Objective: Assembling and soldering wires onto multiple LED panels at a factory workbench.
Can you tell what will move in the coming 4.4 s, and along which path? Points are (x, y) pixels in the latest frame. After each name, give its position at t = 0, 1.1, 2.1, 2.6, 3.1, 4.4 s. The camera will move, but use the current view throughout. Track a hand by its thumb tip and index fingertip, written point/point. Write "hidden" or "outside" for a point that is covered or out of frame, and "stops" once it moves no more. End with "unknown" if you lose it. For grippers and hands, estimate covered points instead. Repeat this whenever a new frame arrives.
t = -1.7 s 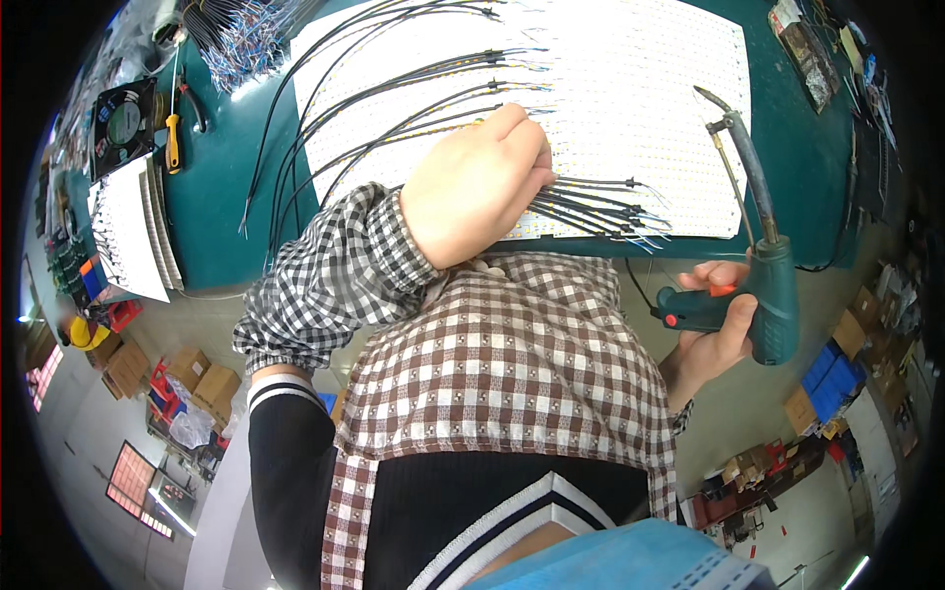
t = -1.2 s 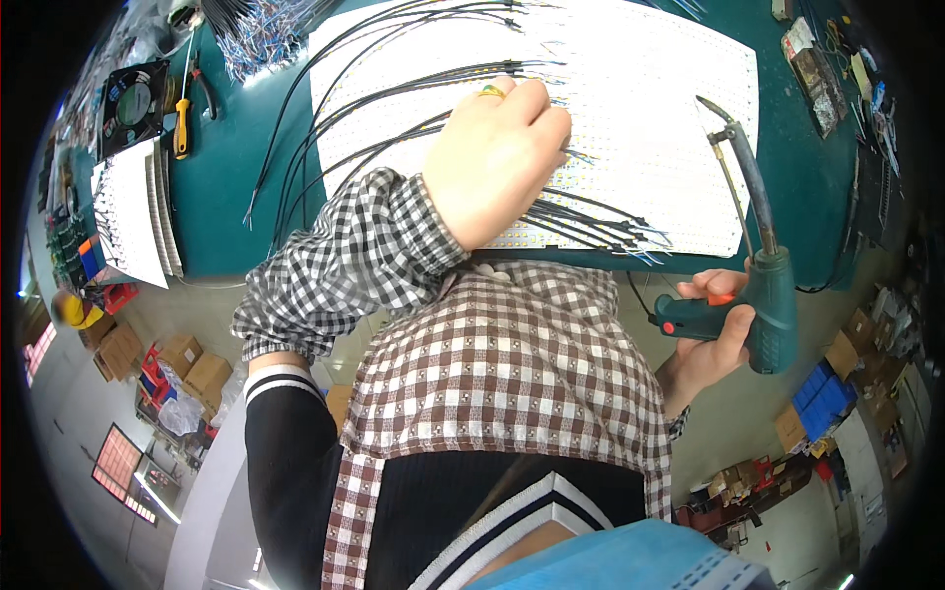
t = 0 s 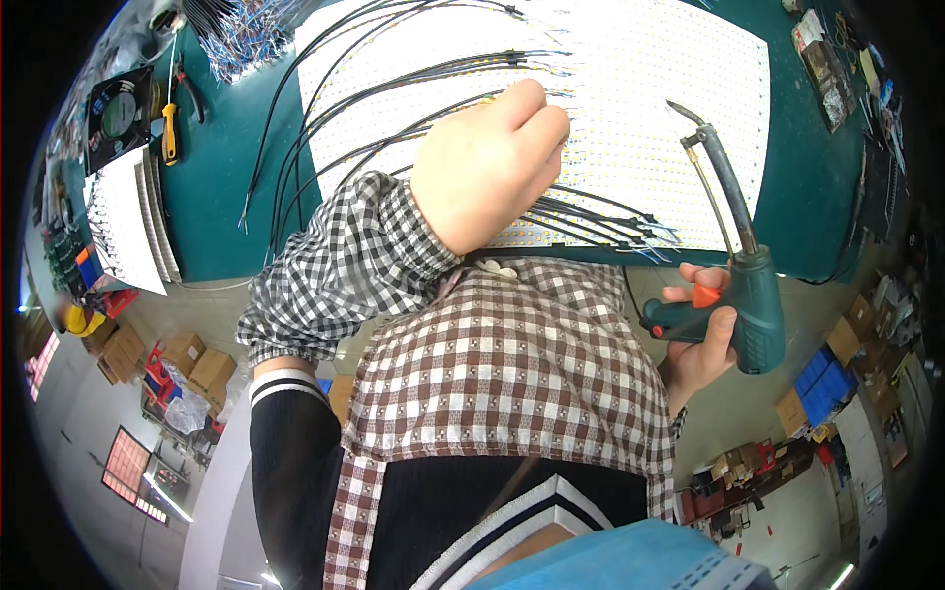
green soldering gun: (750, 274) (702, 270) (688, 271) (710, 273) (709, 273) (681, 268)
black cable with colored leads: (405, 168) (524, 135) (534, 138) (514, 142) (530, 141) hidden
right hand: (731, 314)/(732, 256) (684, 309)/(667, 284) (657, 302)/(649, 290) (685, 303)/(674, 275) (674, 305)/(682, 266) (638, 302)/(664, 267)

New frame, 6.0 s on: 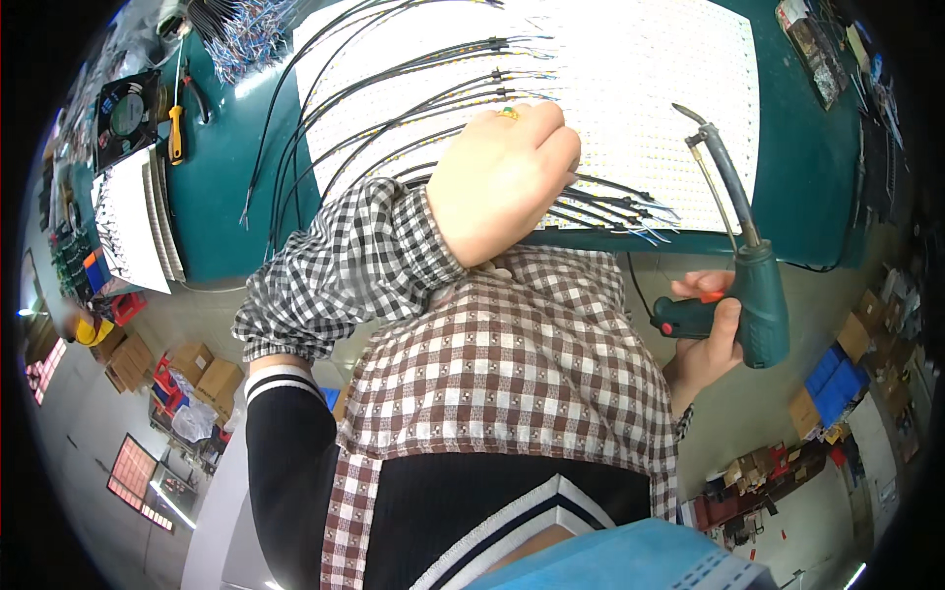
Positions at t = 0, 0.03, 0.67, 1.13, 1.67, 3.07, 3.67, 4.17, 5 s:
green soldering gun: (754, 271) (754, 271) (752, 269) (735, 271) (713, 285) (686, 288) (702, 289) (699, 288) (688, 287)
black cable with colored leads: (582, 177) (582, 174) (420, 150) (400, 166) (398, 166) hidden (388, 178) (400, 169) (399, 169)
left hand: (562, 173)/(566, 163) (562, 173)/(565, 164) (576, 151)/(576, 136) (538, 138)/(531, 129) (537, 143)/(528, 136) unknown
right hand: (731, 304)/(719, 271) (733, 304)/(722, 271) (731, 303)/(719, 268) (711, 302)/(703, 271) (683, 315)/(677, 284) (660, 320)/(649, 305) (666, 323)/(671, 283) (670, 323)/(668, 290) (660, 323)/(648, 305)

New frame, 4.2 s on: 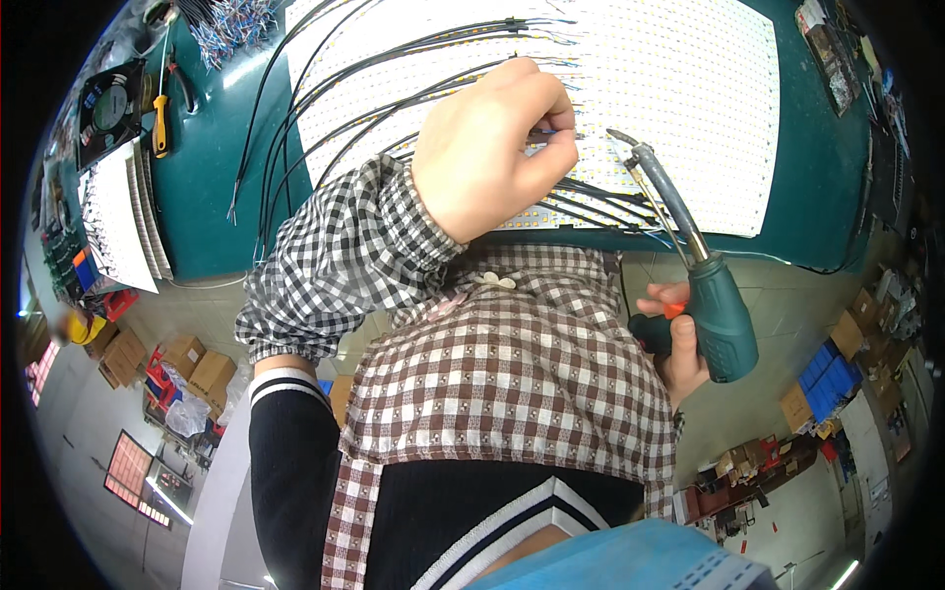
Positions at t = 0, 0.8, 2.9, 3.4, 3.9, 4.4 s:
green soldering gun: (712, 282) (701, 280) (699, 281) (710, 283) (742, 300) (767, 306)
right hand: (683, 317)/(680, 282) (674, 317)/(660, 297) (670, 316)/(657, 304) (677, 319)/(667, 302) (709, 330)/(705, 301) (745, 337)/(752, 283)

